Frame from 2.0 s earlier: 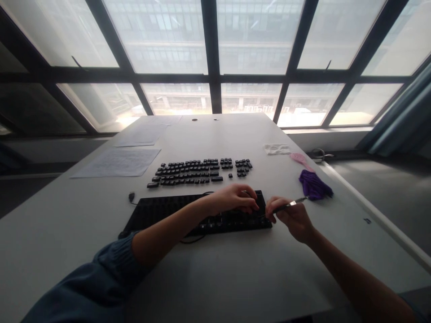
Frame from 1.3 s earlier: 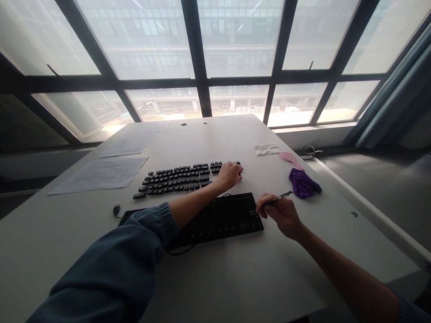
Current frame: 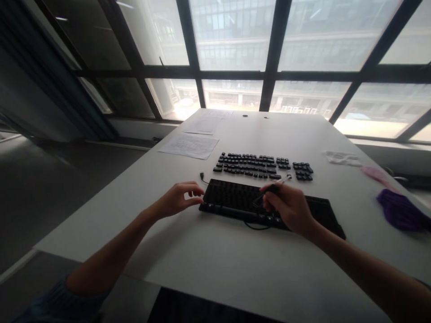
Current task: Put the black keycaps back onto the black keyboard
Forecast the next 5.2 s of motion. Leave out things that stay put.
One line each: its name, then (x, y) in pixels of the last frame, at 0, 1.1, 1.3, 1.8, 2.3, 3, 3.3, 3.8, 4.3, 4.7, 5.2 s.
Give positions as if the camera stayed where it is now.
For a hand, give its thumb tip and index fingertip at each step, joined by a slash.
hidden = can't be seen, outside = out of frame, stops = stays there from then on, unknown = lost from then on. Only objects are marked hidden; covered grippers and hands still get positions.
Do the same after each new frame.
keycap puller: (271, 189) (207, 191) (202, 196) (196, 208) (201, 207) (204, 200) (209, 194) (209, 191) (208, 197) stops
left hand: (204, 200)/(205, 197) (192, 199)/(201, 192) (197, 219)/(203, 207) (199, 225)/(202, 216) (204, 224)/(205, 217) (200, 215)/(205, 213) (200, 210)/(205, 201) (200, 207)/(203, 188) (200, 204)/(204, 199) (202, 202)/(201, 201) (200, 204)/(206, 194)
right hand: (266, 194)/(261, 193) (202, 198)/(202, 200) (200, 202)/(199, 208) (196, 215)/(194, 222) (200, 209)/(198, 214) (202, 206)/(199, 213) (205, 200)/(199, 202) (203, 195)/(201, 199) (201, 201)/(197, 203) stops

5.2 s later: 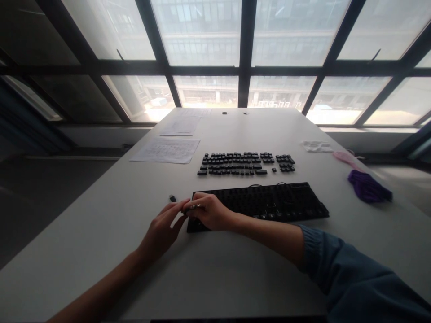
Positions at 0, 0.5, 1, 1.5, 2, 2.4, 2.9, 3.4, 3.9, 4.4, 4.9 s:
keycap puller: (192, 207) (197, 195) (197, 199) (199, 196) (193, 220) (221, 208) (238, 191) (232, 194) stops
black keyboard: (257, 204) (257, 204) (257, 204) (257, 204) (257, 204) (257, 204) (257, 204) (257, 204) (265, 211) stops
small black keycap: hidden (186, 208) (187, 211) (187, 212) (190, 180) (200, 179) stops
left hand: (187, 215)/(192, 203) (188, 214)/(189, 202) (187, 214)/(190, 204) (184, 215)/(186, 213) (192, 180)/(192, 176) (199, 180)/(201, 179) (194, 182)/(195, 182) (210, 235)/(198, 226) (207, 235)/(194, 235) (205, 218)/(195, 219) (198, 215)/(201, 211)
right hand: (185, 213)/(181, 214) (189, 202)/(186, 204) (190, 205)/(185, 208) (190, 201)/(189, 204) (184, 228)/(178, 232) (211, 215)/(206, 218) (229, 196)/(226, 199) (224, 199)/(224, 202) (222, 204)/(223, 208) stops

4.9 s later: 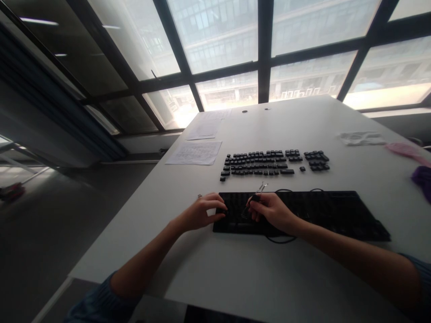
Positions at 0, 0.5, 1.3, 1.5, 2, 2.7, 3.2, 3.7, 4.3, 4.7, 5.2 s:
keycap puller: (255, 197) (255, 198) (244, 203) (234, 206) (232, 206) (233, 206) (235, 217) (241, 205) stops
small black keycap: (224, 212) (229, 177) stops
small black keycap: hidden hidden hidden hidden hidden hidden hidden hidden hidden (233, 212) (225, 202)
left hand: (224, 213)/(226, 210) (230, 178)/(229, 177) (226, 204)/(228, 205) (228, 213)/(230, 216) (229, 213)/(230, 216) (229, 212)/(230, 215) (231, 222)/(234, 220) (235, 228)/(236, 217) (235, 221)/(231, 213) (233, 216)/(234, 205) (227, 203)/(225, 197)
right hand: (248, 203)/(248, 208) (248, 202)/(248, 206) (239, 209)/(240, 215) (232, 211)/(236, 219) (231, 215)/(235, 220) (230, 213)/(237, 221) (233, 222)/(234, 231) (236, 211)/(235, 215) (237, 209)/(232, 213) (236, 207)/(232, 211) (235, 208)/(228, 204)

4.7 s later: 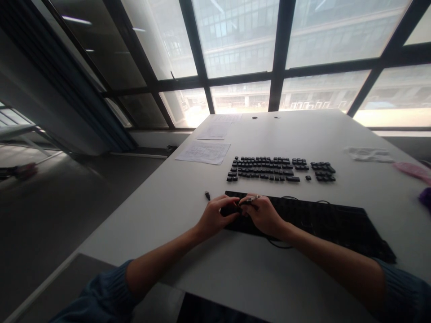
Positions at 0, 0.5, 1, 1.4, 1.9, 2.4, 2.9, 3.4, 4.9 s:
keycap puller: (249, 203) (249, 205) (247, 215) (242, 216) (247, 220) (280, 204) (288, 193) (285, 195) (283, 193)
small black keycap: (240, 209) (233, 199) (232, 198) (228, 193) (241, 175) (241, 178) stops
black spacebar keycap: hidden hidden hidden hidden (259, 228) (259, 228) (261, 231) (263, 232) (240, 183)
left hand: (238, 214)/(240, 203) (234, 201)/(231, 195) (232, 201)/(232, 194) (227, 193)/(229, 193) (241, 178)/(241, 174) (242, 178)/(242, 173) (278, 241)/(268, 228) (278, 236)/(269, 229) (250, 179)/(248, 169)
right hand: (242, 205)/(238, 209) (242, 206)/(235, 201) (243, 212)/(232, 203) (243, 214)/(230, 206) (247, 219)/(234, 211) (271, 202)/(263, 195) (275, 193)/(272, 190) (272, 195)/(269, 193) (273, 194)/(270, 195)

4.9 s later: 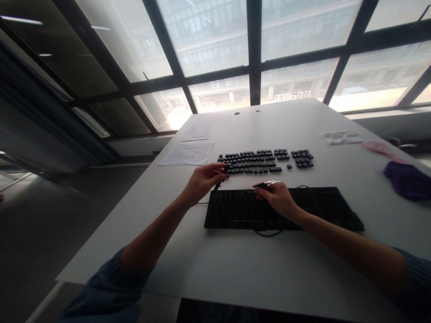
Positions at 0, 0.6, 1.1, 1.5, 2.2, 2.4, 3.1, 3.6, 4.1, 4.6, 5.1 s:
keycap puller: (265, 186) (264, 187) (264, 187) (264, 186) (290, 184) (292, 188) (273, 205) (278, 208) (284, 200) (286, 202) (283, 211)
black spacebar keycap: (219, 182) (246, 173) stops
left hand: (229, 177)/(228, 167) (248, 178)/(249, 175) (231, 168)/(232, 166) (226, 175)/(225, 172) (273, 231)/(271, 219) (274, 233)/(274, 219) (267, 231)/(264, 217) (275, 230)/(269, 219) (273, 221)/(266, 213) (268, 209)/(267, 200) (265, 201)/(259, 197)
right hand: (254, 188)/(253, 189) (255, 189)/(253, 192) (255, 189)/(252, 191) (255, 189)/(253, 191) (282, 186)/(281, 193) (284, 193)/(285, 201) (272, 215)/(275, 220) (275, 214)/(275, 219) (276, 208)/(272, 211) (275, 206)/(267, 202) (278, 212)/(267, 208)

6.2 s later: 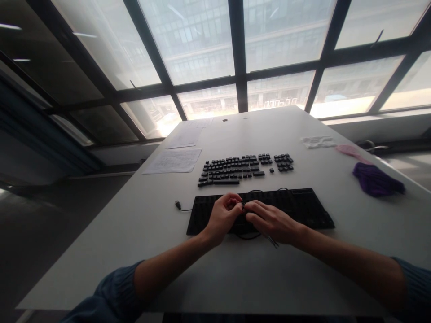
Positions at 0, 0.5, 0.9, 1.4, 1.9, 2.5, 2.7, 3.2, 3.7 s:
keycap puller: (261, 228) (262, 223) (271, 219) (299, 201) (278, 196) (264, 198) (260, 204) (265, 211) (273, 202)
small black keycap: (242, 205) (246, 202) (245, 180) stops
left hand: (244, 205)/(243, 203) (245, 203)/(244, 197) (246, 182)/(246, 179) (245, 182)/(243, 175) (254, 211)/(256, 213) (252, 210)/(255, 213) (252, 211)/(254, 214) (254, 216)/(257, 218) (260, 225)/(260, 218)
right hand: (252, 221)/(247, 223) (260, 216)/(253, 220) (270, 214)/(261, 215) (284, 195)/(280, 195) (268, 205)/(267, 201) (257, 208)/(259, 209) (257, 216)/(258, 215) (258, 222)/(259, 224) (262, 213)/(262, 216)

